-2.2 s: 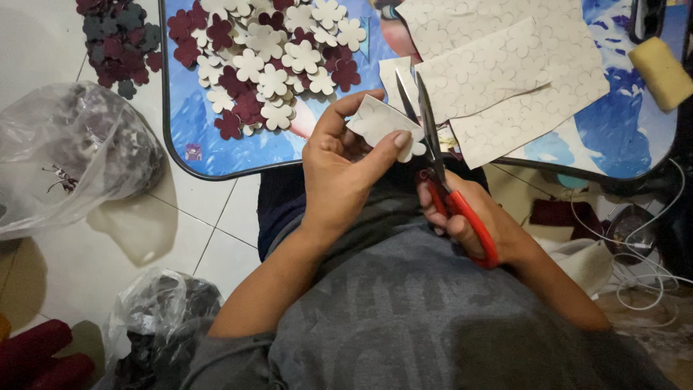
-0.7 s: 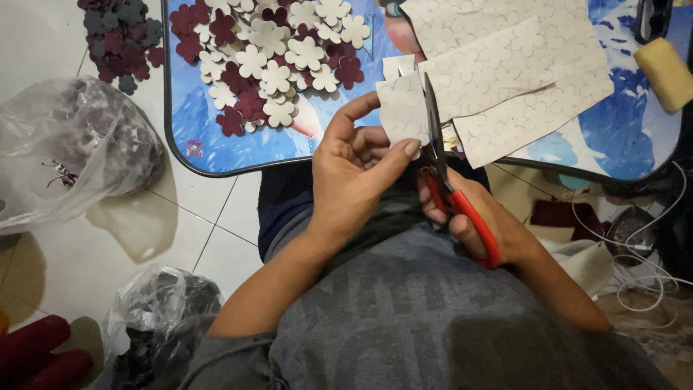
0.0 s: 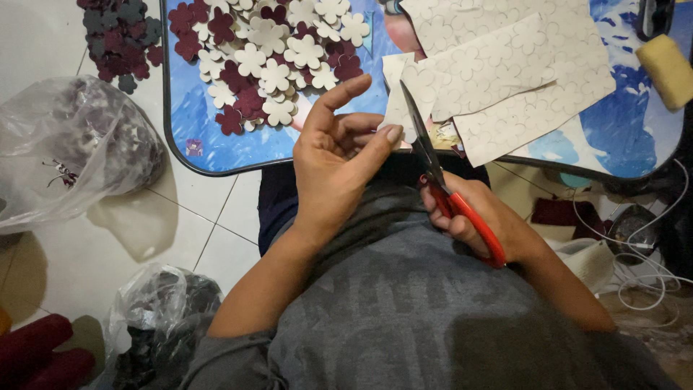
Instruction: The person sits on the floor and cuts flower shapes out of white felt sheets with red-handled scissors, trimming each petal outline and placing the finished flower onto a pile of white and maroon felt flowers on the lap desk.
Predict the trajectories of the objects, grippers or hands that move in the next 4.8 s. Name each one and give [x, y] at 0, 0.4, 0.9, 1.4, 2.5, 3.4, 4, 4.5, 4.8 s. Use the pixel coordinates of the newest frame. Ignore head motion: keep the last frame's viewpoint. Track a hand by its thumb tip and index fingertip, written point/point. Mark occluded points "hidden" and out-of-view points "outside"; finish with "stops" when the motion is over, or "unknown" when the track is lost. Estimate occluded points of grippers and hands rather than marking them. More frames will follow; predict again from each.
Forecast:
white felt flower cutout: [403, 121] [403, 121] [408, 125] [403, 127] [398, 129] [415, 113] [418, 108] [425, 124] [428, 126]
left hand: [391, 132]/[366, 82] [397, 137]/[371, 81] [403, 140]/[381, 85] [398, 137]/[365, 78] [386, 126]/[359, 73] [424, 143]/[416, 129] [427, 134]/[418, 118] [430, 147]/[420, 126] [424, 147]/[411, 118]
right hand: [455, 221]/[432, 211] [457, 221]/[429, 207] [463, 224]/[424, 199] [461, 226]/[435, 211] [457, 228]/[438, 215] [456, 219]/[407, 183] [452, 217]/[413, 188] [460, 221]/[411, 168] [465, 222]/[417, 187]

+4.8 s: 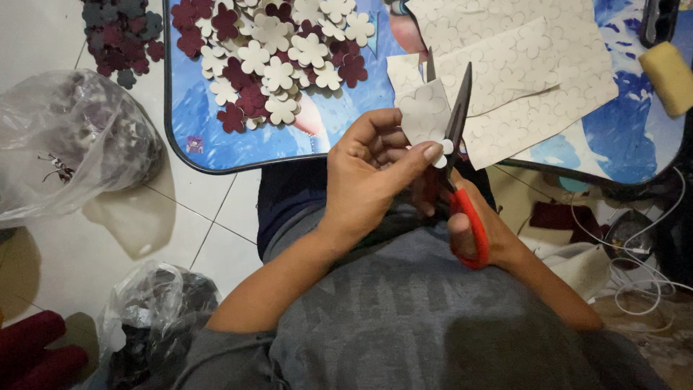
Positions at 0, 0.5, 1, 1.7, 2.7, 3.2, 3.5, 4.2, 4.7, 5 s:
red-handled scissors: [447, 173] [448, 179] [446, 183] [444, 181] [441, 183] [445, 182] [444, 183] stops
white felt flower cutout: [430, 128] [423, 135] [411, 142] [407, 135] [407, 139] [413, 136] [413, 137] [407, 135] stops
small white felt piece: hidden hidden hidden [444, 108] [451, 146] [460, 143] [460, 145] [447, 149] [433, 149] [438, 139]
left hand: [425, 149]/[413, 119] [415, 145]/[406, 108] [401, 142]/[394, 104] [409, 140]/[389, 93] [402, 139]/[375, 84] [407, 140]/[380, 86] [411, 141]/[385, 86] [403, 137]/[373, 80] [396, 132]/[365, 76] [395, 133]/[370, 82]
right hand: [466, 225]/[417, 189] [468, 225]/[427, 201] [466, 226]/[438, 213] [462, 229]/[433, 208] [460, 229]/[434, 214] [463, 225]/[424, 199] [459, 222]/[424, 197] [461, 226]/[438, 214] [458, 229]/[441, 218] [454, 224]/[432, 211]

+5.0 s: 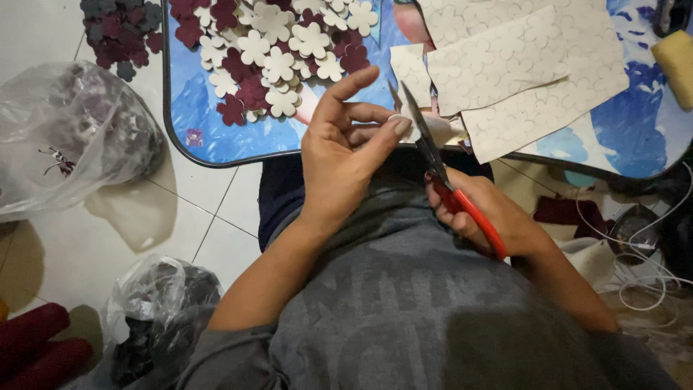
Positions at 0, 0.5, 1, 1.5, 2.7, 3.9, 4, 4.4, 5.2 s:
red-handled scissors: [443, 180] [443, 167] [443, 166] [445, 167] [449, 173] [447, 169] [446, 168] [447, 167] [445, 172]
white felt flower cutout: [405, 128] [428, 127] [429, 124] [428, 129] [416, 135] [413, 119] [415, 121] [416, 123] [406, 113]
small white felt piece: [442, 132] [465, 91] [465, 85] [465, 95] [461, 137] hidden hidden hidden hidden
left hand: [398, 126]/[373, 73] [424, 143]/[414, 108] [431, 140]/[417, 112] [428, 132]/[415, 96] [406, 133]/[395, 89] [412, 132]/[393, 86] [417, 133]/[399, 89] [418, 134]/[400, 88] [401, 124]/[379, 77]
right hand: [458, 219]/[435, 206] [465, 213]/[419, 188] [456, 212]/[423, 187] [459, 211]/[422, 181] [472, 218]/[439, 200] [459, 218]/[421, 176] [458, 215]/[420, 178] [460, 214]/[427, 189] [460, 216]/[439, 200]

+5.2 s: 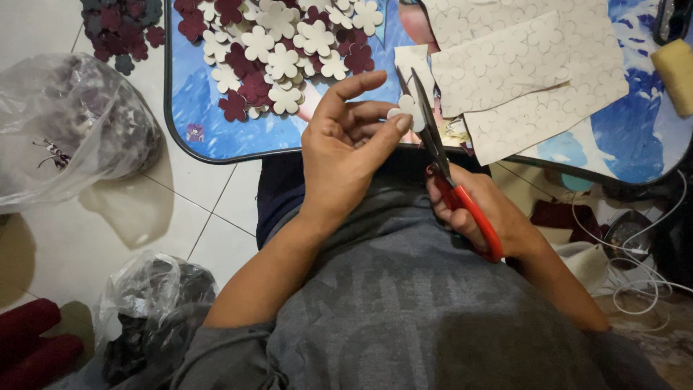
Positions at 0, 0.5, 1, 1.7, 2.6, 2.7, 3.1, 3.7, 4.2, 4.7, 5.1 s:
white felt flower cutout: [407, 114] [414, 123] [408, 126] [402, 124] [430, 124] [431, 123] [431, 119] [437, 134] [435, 135] [428, 135] [420, 132]
left hand: [402, 124]/[381, 77] [410, 131]/[392, 76] [403, 128]/[379, 70] [395, 122]/[369, 68] [430, 143]/[421, 120] [436, 139]/[426, 121] [435, 136]/[424, 123] [434, 142]/[429, 114] [429, 142]/[427, 117] [417, 137]/[422, 117] [409, 132]/[412, 114]
right hand: [460, 217]/[437, 202] [463, 216]/[427, 192] [464, 222]/[438, 204] [458, 226]/[444, 209] [461, 220]/[421, 185] [460, 216]/[420, 190] [450, 210]/[416, 183] [460, 215]/[412, 170] [466, 219]/[417, 169] [459, 215]/[429, 192] [457, 213]/[433, 195]

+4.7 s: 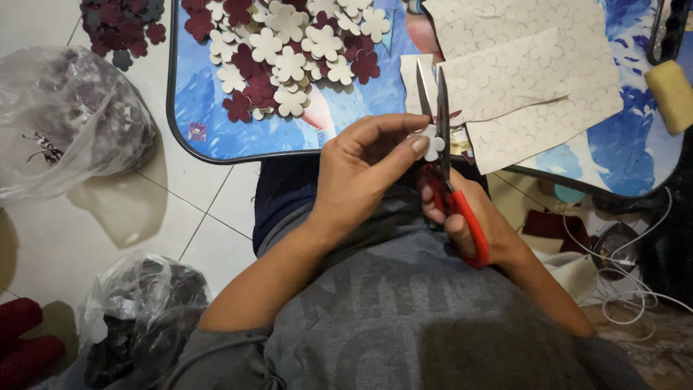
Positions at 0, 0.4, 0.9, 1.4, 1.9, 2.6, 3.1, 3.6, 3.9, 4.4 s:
red-handled scissors: [445, 178] [444, 179] [442, 177] [439, 175] [447, 161] [448, 162] [436, 168] [427, 163] [417, 169] [417, 184]
white felt flower cutout: [429, 143] [421, 140] [411, 133] [401, 126] [390, 103] [349, 67] [335, 71] stops
small white felt piece: hidden hidden hidden hidden [406, 111] [406, 111] [413, 112] [372, 117] [382, 125] [390, 138]
left hand: [419, 145]/[423, 125] [411, 139]/[414, 121] [404, 131]/[403, 110] [393, 125]/[393, 103] [339, 94]/[355, 61] [350, 80]/[321, 26] [412, 117]/[408, 94] [375, 120]/[361, 90] [375, 136]/[369, 94] [385, 151]/[381, 104]
right hand: [459, 223]/[427, 199] [456, 221]/[431, 202] [451, 219]/[435, 203] [438, 212]/[443, 204] [450, 195]/[439, 194] [446, 198]/[433, 189] [423, 202]/[422, 186] [417, 206]/[411, 181] [415, 214]/[397, 181] [428, 232]/[395, 172]

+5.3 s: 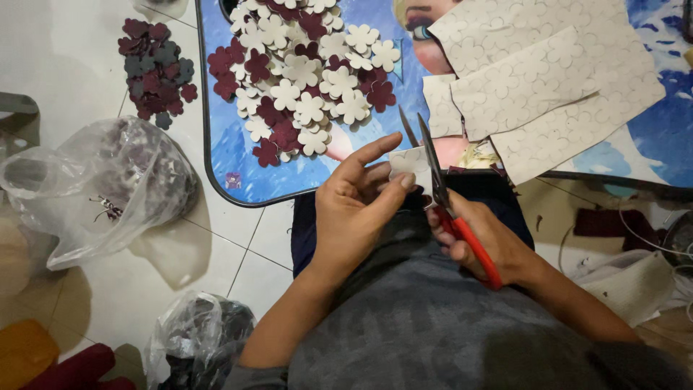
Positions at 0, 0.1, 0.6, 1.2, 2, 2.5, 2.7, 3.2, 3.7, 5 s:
small white felt piece: [410, 168] [410, 167] [410, 168] [411, 175] [396, 178] [389, 178] [386, 177] [418, 183] [431, 187] [433, 186]
left hand: [409, 181]/[399, 137] [406, 180]/[397, 137] [407, 182]/[398, 138] [410, 182]/[395, 139] [395, 179]/[376, 131] [383, 174]/[362, 127] [379, 171]/[360, 125] [410, 190]/[393, 152] [433, 197]/[425, 197] [429, 191]/[425, 166]
right hand: [464, 252]/[429, 221] [463, 250]/[429, 221] [464, 250]/[423, 216] [465, 256]/[415, 190] [467, 259]/[441, 238] [468, 262]/[448, 245] [465, 264]/[447, 245] [472, 259]/[412, 204] [475, 260]/[415, 200] [479, 252]/[419, 194]

